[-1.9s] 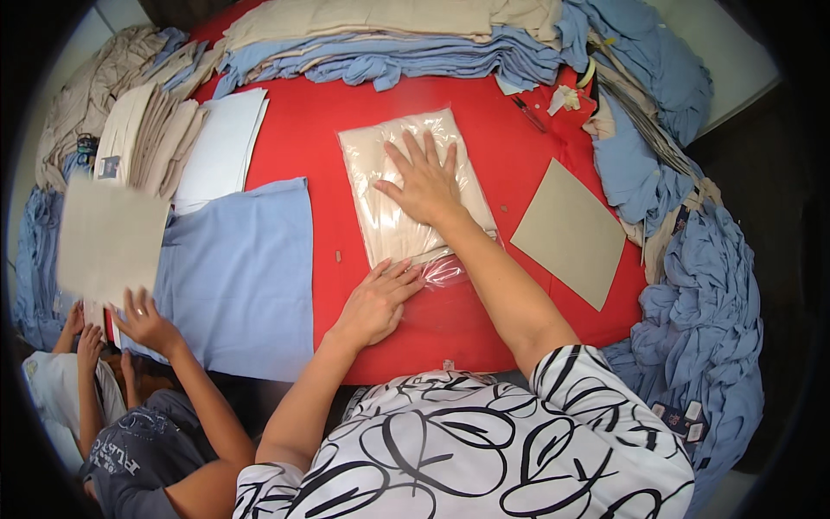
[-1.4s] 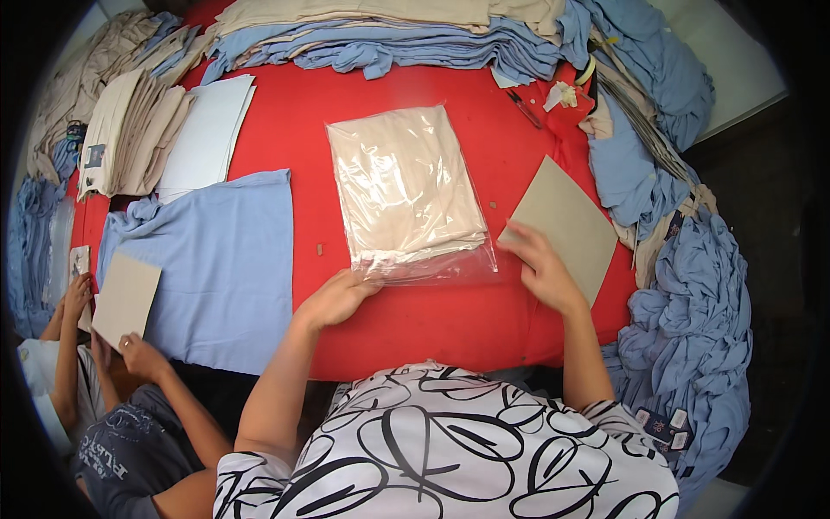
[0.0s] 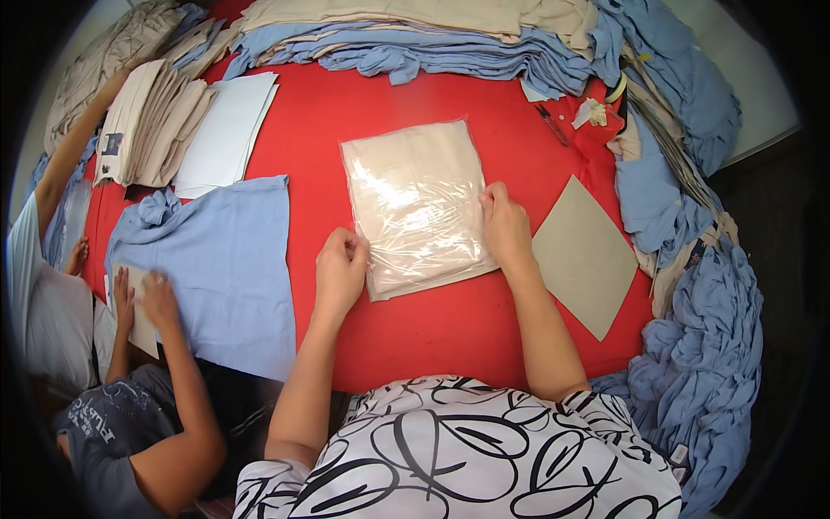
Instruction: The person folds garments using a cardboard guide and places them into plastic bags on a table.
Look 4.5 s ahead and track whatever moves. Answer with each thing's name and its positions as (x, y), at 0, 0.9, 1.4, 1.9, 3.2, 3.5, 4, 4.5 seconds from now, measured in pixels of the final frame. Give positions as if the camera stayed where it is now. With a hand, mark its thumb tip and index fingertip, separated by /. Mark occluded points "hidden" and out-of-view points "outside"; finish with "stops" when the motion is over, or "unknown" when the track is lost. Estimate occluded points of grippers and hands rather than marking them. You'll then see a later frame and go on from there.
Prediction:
beige shirt in clear plastic bag: (419, 208) (428, 208) (424, 203) (428, 207) (453, 216) (433, 217) (422, 273) (435, 276)
stack of white insert sheets: (665, 140) (665, 140) (665, 140) (665, 140) (665, 140) (665, 140) (664, 140) (712, 165)
left hand: (364, 241)/(356, 241) (439, 165)/(445, 150) (366, 219)/(366, 195) (401, 286)/(390, 244) (397, 266)/(383, 234) (333, 262)/(335, 234) (376, 261)/(367, 246) (428, 253)/(378, 186)
right hand: (484, 196)/(490, 196) (381, 256)/(398, 199) (410, 252)/(407, 220) (462, 251)/(463, 227) (524, 191)/(497, 188) (660, 185)/(653, 181) (703, 170)/(688, 167) (711, 227)/(711, 216)

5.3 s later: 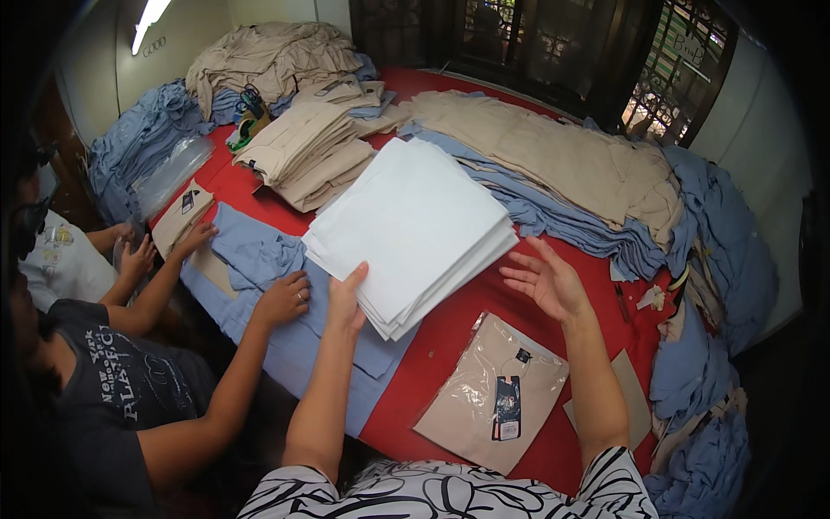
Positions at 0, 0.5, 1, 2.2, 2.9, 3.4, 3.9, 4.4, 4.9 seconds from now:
beige shirt in clear plastic bag: (495, 393) (495, 393) (495, 393) (508, 394) (378, 85) (343, 92) stops
cardboard folding guide: (620, 400) (620, 400) (620, 400) (620, 400) (620, 400) (605, 414) (600, 405) (662, 394) (667, 406)
stack of white insert sheets: (410, 234) (390, 205) (383, 196) (390, 201) stops
beige shirt with hang tag: (551, 156) (551, 156) (551, 156) (551, 156) (551, 156) (551, 156) (551, 156) (556, 155) (573, 186)
left hand: (369, 266)/(363, 249) (362, 226)/(348, 222) (348, 207)/(303, 218) (482, 383)/(485, 363) (377, 85)/(368, 81) (440, 199)/(430, 182) (518, 336)/(520, 314) (574, 211)/(578, 199) (618, 276)/(612, 271)
right hand: (548, 244)/(522, 242) outside/(640, 518) unknown

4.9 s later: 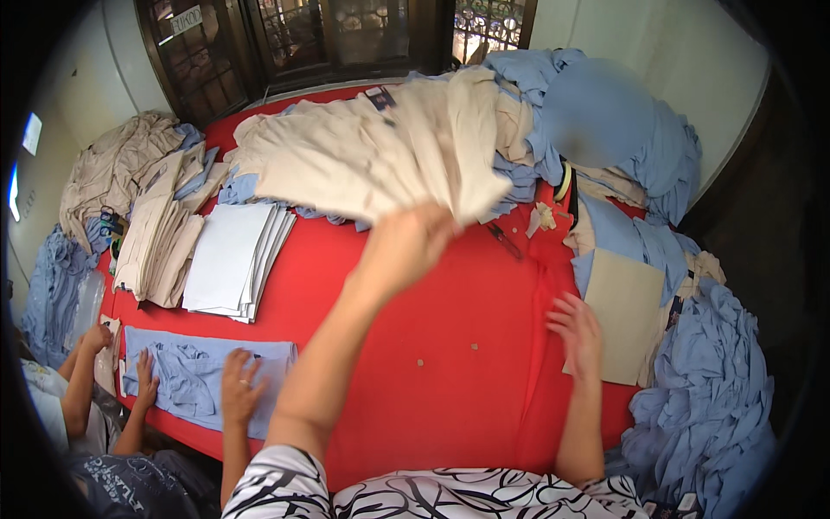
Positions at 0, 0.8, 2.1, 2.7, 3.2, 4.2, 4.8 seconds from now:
cardboard folding guide: (617, 315) (617, 315) (617, 315) (617, 315) (617, 315) (619, 305) (668, 238)
beige shirt with hang tag: (389, 153) (405, 363) (465, 343) (461, 363) (440, 393) (448, 366) (372, 382)
left hand: (447, 231)/(439, 228) (374, 355)/(375, 342) (258, 255)/(241, 215) (330, 444)/(325, 445) (323, 440)/(310, 420) (304, 323)/(298, 306) (298, 418)/(284, 420)
right hand: (581, 306)/(567, 295) (442, 445)/(429, 440) (627, 271)/(624, 253) (589, 401)/(601, 394) (546, 413)/(556, 394) (626, 303)/(651, 295) (741, 284)/(743, 256)

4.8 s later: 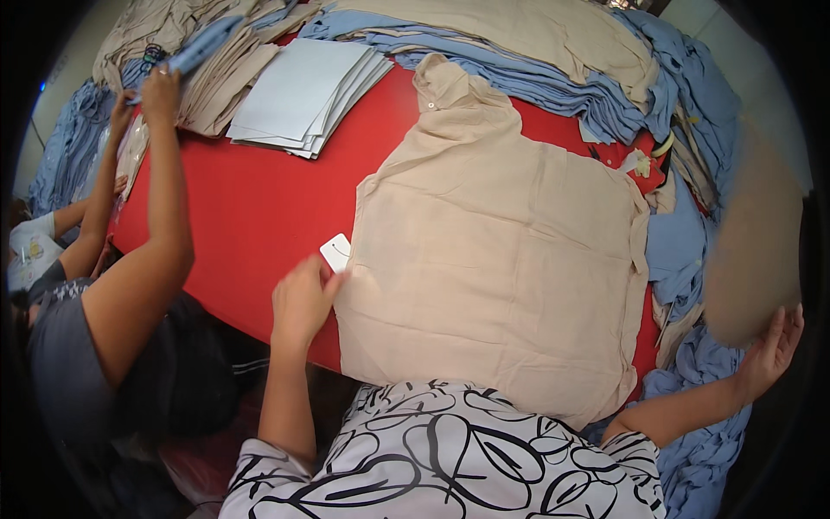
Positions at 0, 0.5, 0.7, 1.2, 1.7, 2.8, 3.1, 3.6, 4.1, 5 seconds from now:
cardboard folding guide: (755, 240) (406, 264) (408, 265) (437, 271) (446, 295) hidden hidden hidden hidden hidden
beige shirt with hang tag: (499, 253) (499, 253) (499, 253) (523, 247) (504, 266) (542, 309) (543, 314) (533, 314) (529, 325) (508, 350)
left hand: (339, 279)/(320, 278) (335, 313)/(325, 304) (330, 310)/(323, 302) (444, 284)/(422, 235) (411, 278)/(390, 238) (399, 265)/(410, 240) (396, 264)/(409, 240) (388, 268)/(409, 240) (388, 269)/(405, 243) (379, 282)/(389, 266)
right hand: (784, 316)/(790, 296) (431, 207)/(427, 192) (437, 207)/(430, 192) (444, 190)/(439, 175) (467, 240)/(466, 232) (651, 314)/(657, 312) (620, 293)/(621, 286) (641, 305)/(647, 304) (640, 278)/(649, 275) (465, 339)/(464, 325)

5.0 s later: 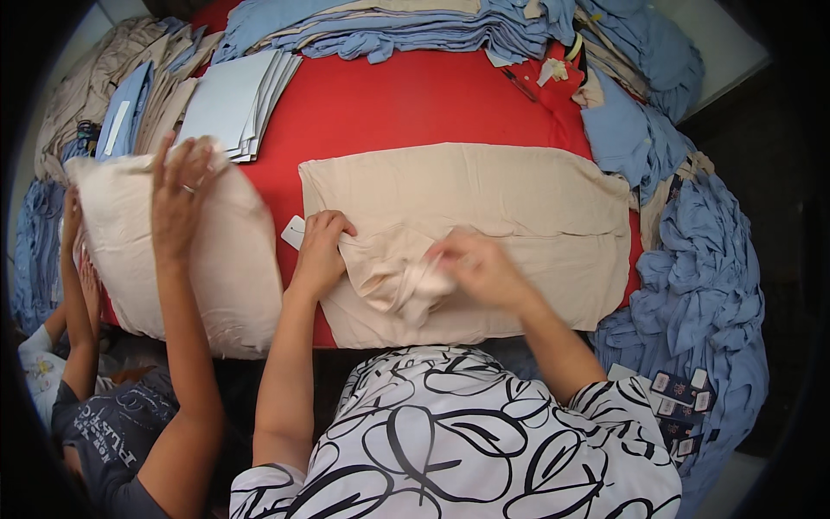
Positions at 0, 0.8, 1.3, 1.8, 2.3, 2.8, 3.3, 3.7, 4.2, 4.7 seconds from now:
beige shirt with hang tag: (467, 240) (469, 246) (461, 246) (457, 215) (474, 214) (478, 221) (489, 204) (476, 206) (449, 203) (448, 189)
left hand: (346, 249)/(349, 231) (361, 254)/(349, 227) (358, 240)/(347, 231) (346, 234)/(342, 220) (347, 212)/(342, 207) (330, 204)/(326, 204) (331, 196)/(324, 205) (339, 180)/(329, 193) (331, 212)/(334, 184) (332, 182)/(324, 192)
right hand: (438, 269)/(434, 256) (496, 192)/(500, 166) (472, 341)/(462, 331) (511, 161)/(517, 156) (621, 243)/(622, 243) (601, 220)/(609, 205) (631, 200)/(634, 205) (592, 187)/(597, 181) (454, 289)/(456, 265) (481, 83)/(488, 82)

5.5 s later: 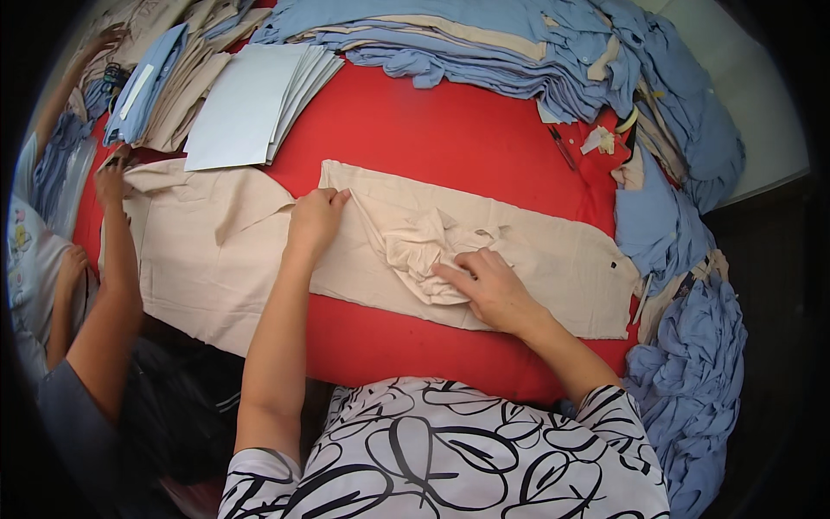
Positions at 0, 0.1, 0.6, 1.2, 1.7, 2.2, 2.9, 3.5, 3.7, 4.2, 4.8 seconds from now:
beige shirt with hang tag: (467, 253) (467, 250) (482, 264) (484, 261) (459, 248) (444, 238) (451, 238) (450, 235) (452, 237) (453, 236) (455, 220)
left hand: (346, 190)/(336, 208) (341, 190)/(333, 207) (348, 207)/(336, 199) (441, 236)/(434, 210) (448, 249)/(452, 228) (499, 231)/(494, 210) (416, 263)/(392, 271) (427, 274)/(428, 256) (417, 284)/(413, 270) (365, 212)/(354, 204) (393, 274)/(380, 269)
right hand: (466, 287)/(437, 269) (465, 286)/(444, 260) (607, 290)/(621, 277) (625, 290)/(631, 288) (566, 273)/(578, 267) (532, 313)/(525, 278) (512, 212)/(535, 173) (512, 246)/(506, 231) (507, 251)/(498, 236) (395, 322)/(399, 283) (502, 267)/(505, 263)

